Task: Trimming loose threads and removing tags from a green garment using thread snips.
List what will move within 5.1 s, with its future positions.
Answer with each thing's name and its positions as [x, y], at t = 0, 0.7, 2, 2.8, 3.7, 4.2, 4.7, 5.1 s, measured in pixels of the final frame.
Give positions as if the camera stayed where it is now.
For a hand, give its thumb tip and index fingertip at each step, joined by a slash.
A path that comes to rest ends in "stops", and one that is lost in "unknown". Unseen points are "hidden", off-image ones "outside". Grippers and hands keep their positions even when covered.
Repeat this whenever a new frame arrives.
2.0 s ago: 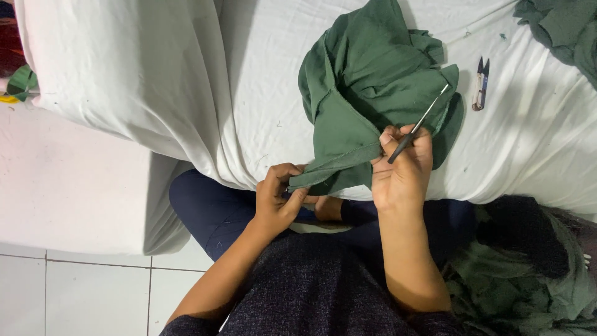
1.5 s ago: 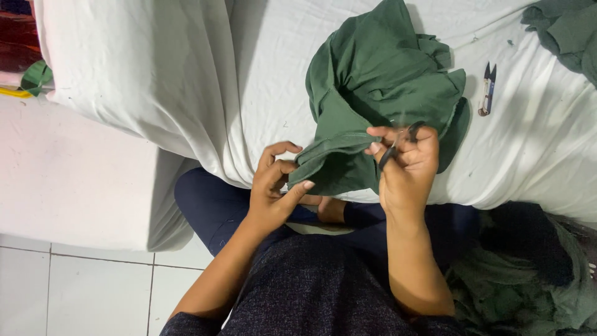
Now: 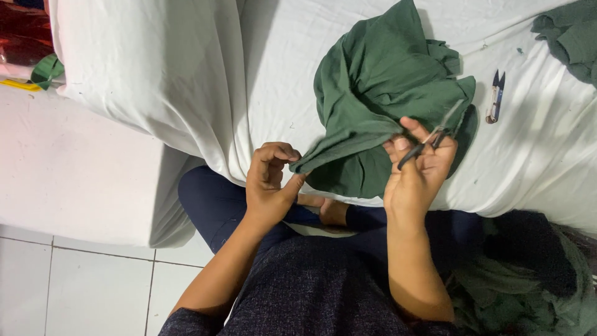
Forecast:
green sweatshirt with hang tag: [390, 105] [391, 106] [347, 120] [324, 155] [378, 150] [432, 120] [372, 63] [345, 97]
black-handled scissors: [429, 139] [385, 168] [395, 189] [367, 237] [426, 162] outside outside [395, 79]
left hand: [304, 168]/[286, 160] [325, 177]/[326, 174] [218, 152]/[229, 130] [165, 189]/[173, 136] [341, 243]/[354, 219] [392, 37]/[404, 13] [325, 66]/[306, 37] [302, 97]/[302, 86]
right hand: [399, 137]/[430, 140] [353, 168]/[372, 163] [375, 192]/[404, 186] [363, 234]/[370, 232] [400, 163]/[421, 160] [479, 31]/[551, 9] [491, 1]/outside [383, 96]/[408, 71]

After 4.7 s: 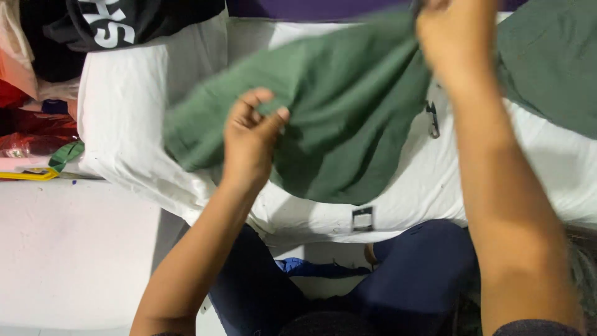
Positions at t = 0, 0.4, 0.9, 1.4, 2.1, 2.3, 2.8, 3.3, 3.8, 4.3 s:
green sweatshirt with hang tag: [322, 107] [313, 141] [319, 136] [321, 136] [321, 139] [321, 138] [323, 134] [321, 125] stops
black-handled scissors: [420, 7] [350, 122] [343, 150] [376, 125] [366, 138] [363, 143] [399, 112] [387, 141] [369, 160] [392, 168]
left hand: [286, 112]/[269, 96] [277, 145]/[277, 138] [281, 124]/[280, 124] [303, 145]/[295, 126] [248, 115]/[243, 111] [222, 99]/[227, 106] [285, 143]/[285, 124] [342, 191]/[336, 156] [324, 159]/[318, 153] [299, 140]/[296, 133]
right hand: [392, 57]/[408, 42] [344, 136]/[359, 115] [350, 159]/[347, 137] [382, 135]/[393, 118] [365, 151]/[376, 130] [369, 158]/[371, 135] [387, 116]/[408, 107] [374, 153]/[388, 136] [371, 162]/[376, 144] [386, 187]/[383, 167]

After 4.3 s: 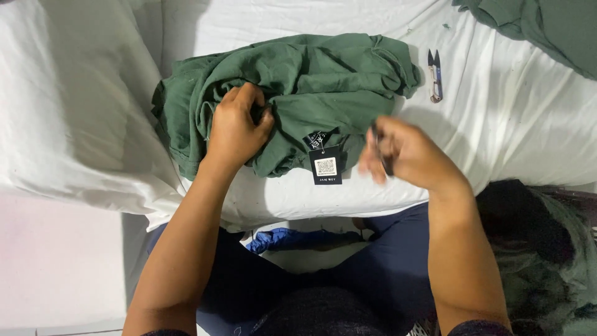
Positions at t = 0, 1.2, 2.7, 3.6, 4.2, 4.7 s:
green sweatshirt with hang tag: [285, 93] [282, 90] [271, 89] stops
black-handled scissors: [380, 149] [329, 138] [341, 116] [346, 148] [322, 153] [316, 162]
left hand: [264, 114]/[258, 107] [297, 124]/[295, 117] [299, 137]/[300, 100] [303, 123]/[298, 94] [303, 125]/[301, 99] [295, 119]/[295, 97]
right hand: [372, 172]/[368, 149] [333, 149]/[341, 122] [342, 124]/[352, 110] [316, 138]/[340, 129] [312, 138]/[317, 138] [305, 142]/[318, 142]

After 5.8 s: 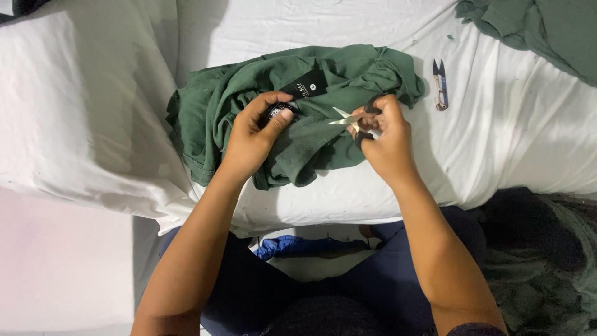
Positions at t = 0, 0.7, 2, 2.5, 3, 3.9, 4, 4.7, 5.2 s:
green sweatshirt with hang tag: [294, 110] [286, 100] [297, 122] [302, 109] [286, 39] [291, 53] [291, 56] [285, 69] [279, 59]
black-handled scissors: [355, 120] [318, 138] [417, 169] [456, 102] outside [502, 32] [498, 34] [438, 57] [404, 62]
left hand: [289, 112]/[289, 97] [301, 127]/[293, 104] [279, 189]/[289, 171] [258, 144]/[263, 140] outside [129, 21]/[142, 22] [132, 14]/[159, 37] [176, 66]/[195, 97] [264, 138]/[231, 92]
right hand: [349, 129]/[366, 114] [317, 141]/[335, 127] [398, 182]/[407, 160] [424, 102]/[458, 88] outside [469, 23]/[507, 19] [469, 20]/[497, 22] [405, 59]/[432, 49] [380, 69]/[415, 33]

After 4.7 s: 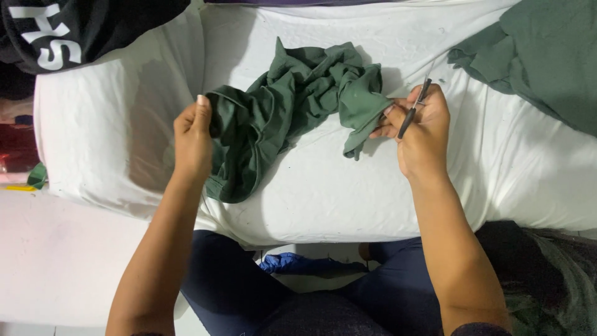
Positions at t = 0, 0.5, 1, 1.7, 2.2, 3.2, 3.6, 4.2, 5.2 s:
green sweatshirt with hang tag: [289, 107] [285, 98] [286, 97] [285, 107] [284, 106] [280, 107] [278, 108] [275, 105] [275, 103]
black-handled scissors: [416, 105] [389, 106] [288, 143] [376, 151] [359, 164] [357, 170] [377, 164] [353, 179] [340, 189]
left hand: [200, 100]/[214, 125] [269, 162]/[244, 122] [200, 93]/[208, 99] [321, 180]/[313, 138] [314, 165]/[319, 157] [321, 175]/[323, 169] [312, 166]/[314, 164] [300, 161]/[302, 158] [301, 164]/[302, 160]
right hand: [389, 105]/[411, 98] [370, 111]/[397, 84] [287, 154]/[294, 133] [351, 156]/[371, 142] [338, 170]/[356, 156] [331, 170]/[352, 162] [349, 176]/[369, 141] [346, 197]/[357, 183] [337, 204]/[346, 205]

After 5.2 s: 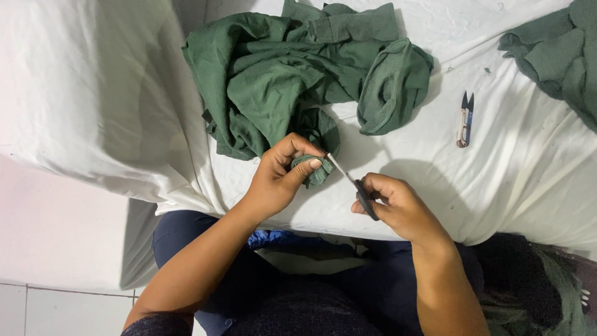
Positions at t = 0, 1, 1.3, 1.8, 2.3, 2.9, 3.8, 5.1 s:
black-handled scissors: [355, 187] [382, 169] [365, 178] [361, 180] [365, 179] [374, 170] [371, 173] [353, 174]
left hand: [319, 158]/[320, 153] [332, 172]/[332, 162] [320, 159]/[317, 151] [320, 159]/[317, 152] [321, 162]/[318, 154] [335, 174]/[330, 173] [339, 181]/[341, 166] [323, 160]/[327, 158]
right hand: [350, 205]/[359, 205] [359, 169]/[382, 167] [360, 194]/[378, 183] [367, 198]/[378, 189] [366, 190]/[382, 188] [349, 180]/[370, 163] [348, 179]/[373, 170] [358, 185]/[370, 181]

